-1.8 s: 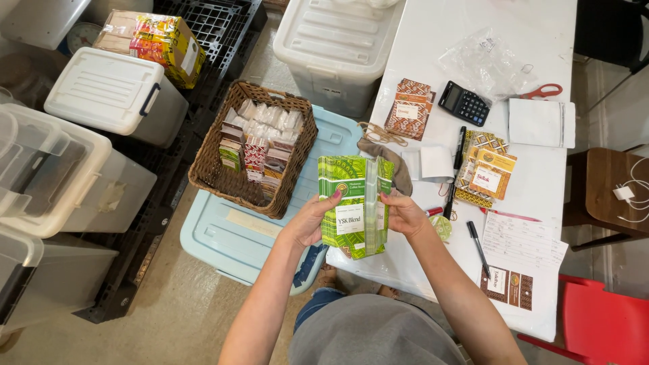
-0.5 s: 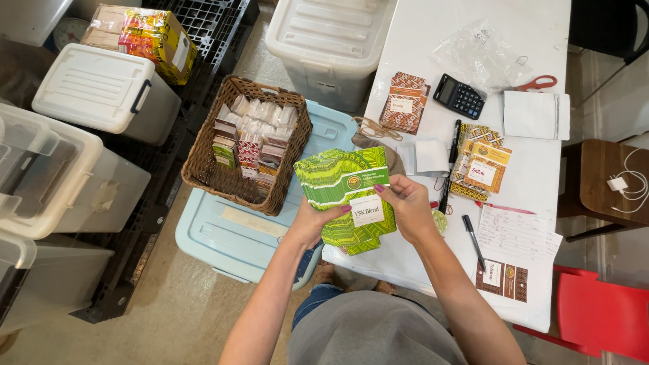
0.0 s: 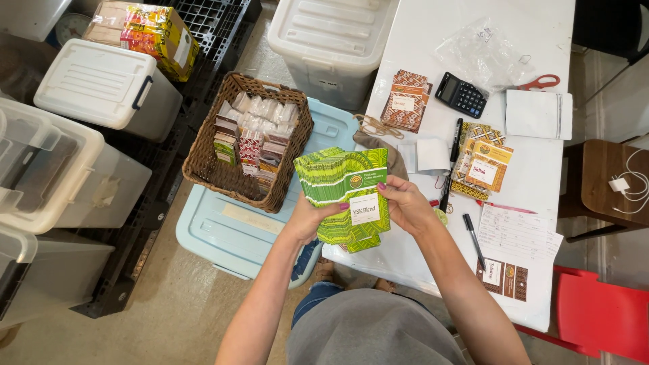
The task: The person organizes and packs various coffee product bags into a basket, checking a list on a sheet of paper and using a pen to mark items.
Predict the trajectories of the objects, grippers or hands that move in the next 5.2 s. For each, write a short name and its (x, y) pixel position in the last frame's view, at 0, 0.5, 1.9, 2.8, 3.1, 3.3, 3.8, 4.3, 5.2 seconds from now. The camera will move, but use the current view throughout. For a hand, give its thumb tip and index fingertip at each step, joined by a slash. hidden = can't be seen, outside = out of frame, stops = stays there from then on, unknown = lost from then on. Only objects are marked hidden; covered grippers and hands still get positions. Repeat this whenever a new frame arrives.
stack of green YSK Blend coffee labels: (345, 195) (347, 196) (348, 199) (351, 201) (350, 201) (351, 202) (358, 202) (360, 201) (395, 187)
left hand: (358, 208)/(345, 177) (353, 210)/(347, 179) (345, 192)/(336, 181) (331, 200)/(327, 199) (336, 194)/(334, 195) (320, 193)/(331, 197) (326, 201)/(330, 199) (331, 194)/(342, 199) (395, 178)/(387, 186)
right hand: (375, 184)/(372, 184) (377, 185)/(371, 184) (374, 196)/(368, 193) (369, 202)/(363, 196) (369, 201)/(362, 196) (370, 201)/(362, 196) (375, 204)/(367, 197) (377, 206)/(368, 197) (390, 197)/(383, 185)

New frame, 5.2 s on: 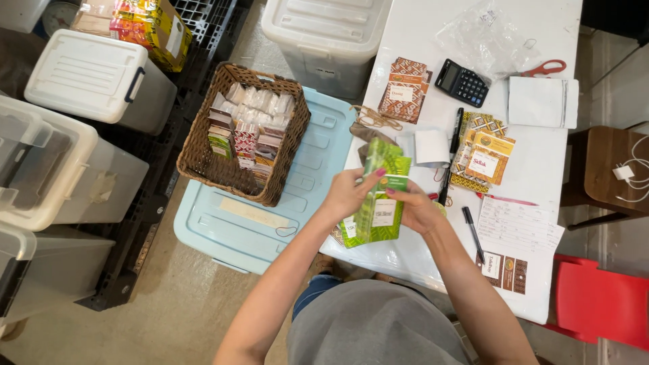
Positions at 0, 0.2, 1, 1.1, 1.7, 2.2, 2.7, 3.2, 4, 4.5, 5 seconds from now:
stack of green YSK Blend coffee labels: (382, 195) (412, 200) (416, 252) (415, 266) stops
stack of green YSK Blend coffee labels: (352, 231) (352, 231) (350, 215) (350, 215) (356, 212) (344, 216) (359, 207) (368, 206) (347, 211) (369, 204) (362, 212)
left hand: (391, 173)/(383, 181) (372, 158)/(369, 162) (346, 225)/(329, 220) (342, 226)/(331, 220) (337, 218)/(331, 220) (362, 213)/(352, 198) (365, 206)/(353, 191) (370, 204)/(357, 187) (366, 212)/(354, 190) (370, 209)/(360, 189) (378, 213)/(355, 194)
right hand: (386, 192)/(379, 180) (412, 204)/(406, 191) (407, 241)/(410, 214) (380, 225)/(384, 203) (357, 220)/(367, 210) (351, 237)/(363, 207) (377, 215)/(365, 196) (394, 212)/(375, 187) (361, 232)/(359, 199) (406, 210)/(381, 187) (390, 229)/(387, 172)

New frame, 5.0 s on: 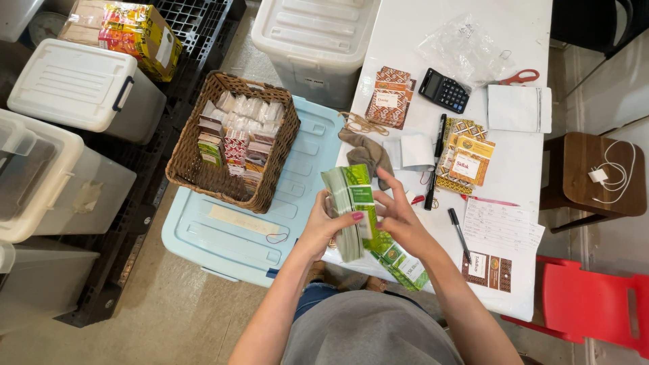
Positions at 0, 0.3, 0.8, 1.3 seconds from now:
left hand: (367, 212)/(345, 195) (381, 223)/(345, 197) (379, 228)/(345, 192) (374, 231)/(342, 195)
right hand: (379, 228)/(375, 174) (365, 234)/(364, 182) (371, 237)/(375, 179) (377, 241)/(372, 191)

